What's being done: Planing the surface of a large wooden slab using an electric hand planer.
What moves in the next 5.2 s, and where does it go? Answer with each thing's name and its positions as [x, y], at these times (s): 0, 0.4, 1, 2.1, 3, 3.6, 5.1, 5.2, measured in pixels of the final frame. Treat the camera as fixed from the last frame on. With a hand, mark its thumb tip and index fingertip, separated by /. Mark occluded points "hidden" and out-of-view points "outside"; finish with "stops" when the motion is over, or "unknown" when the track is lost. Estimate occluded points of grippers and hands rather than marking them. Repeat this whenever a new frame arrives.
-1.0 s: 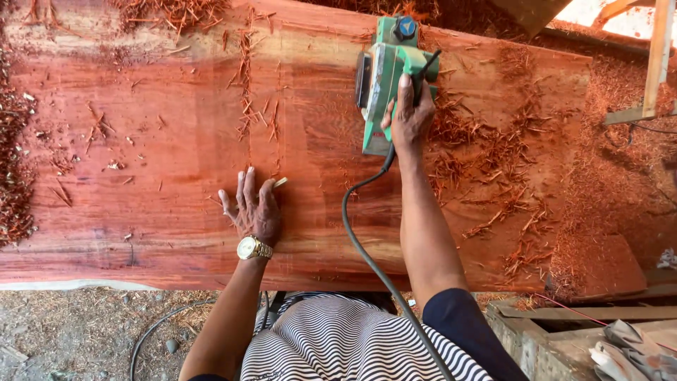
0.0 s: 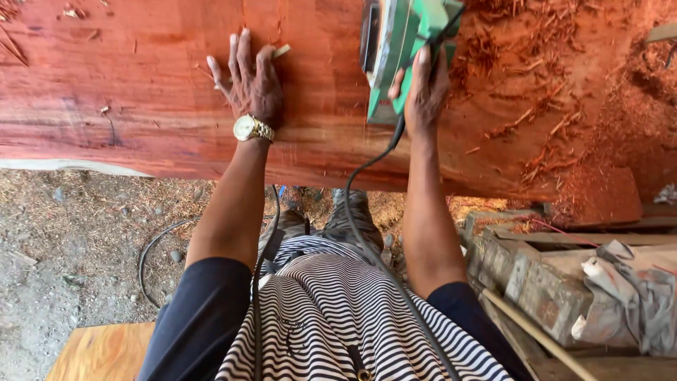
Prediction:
green electric hand planer: [407, 48] [387, 181] [393, 129] [410, 9] outside outside outside outside
small pale stick: [279, 52] [282, 54] [285, 52] [290, 53] [291, 47] [289, 40] stops
left hand: [268, 65]/[273, 54] [273, 68]/[274, 57] [277, 68]/[278, 56] [279, 68]/[281, 51] [279, 64]/[281, 43] [282, 56]/[279, 35] stops
right hand: [424, 57]/[411, 61] [397, 219]/[392, 207] [406, 158]/[401, 141] [432, 19]/[413, 25] outside outside outside outside

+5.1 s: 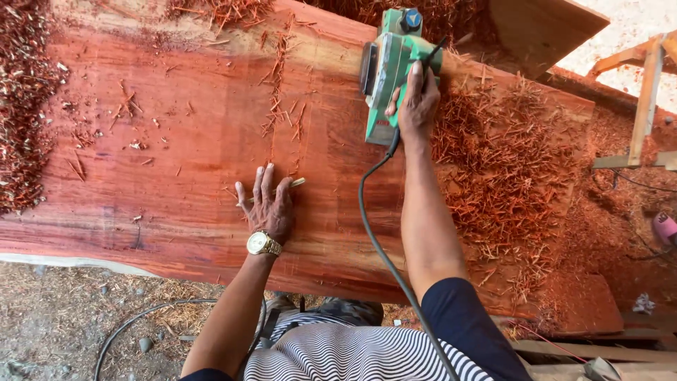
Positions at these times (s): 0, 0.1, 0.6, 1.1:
green electric hand planer: [398, 76] [399, 67] [388, 116] [379, 207]
small pale stick: [296, 183] [296, 183] [292, 188] [276, 164]
left hand: [288, 195]/[288, 180] [288, 195]/[289, 179] [282, 200]/[286, 187] [261, 166]/[266, 160]
right hand: [419, 67]/[404, 77] [422, 55]/[408, 67] [401, 115]/[394, 105] [390, 223]/[381, 216]

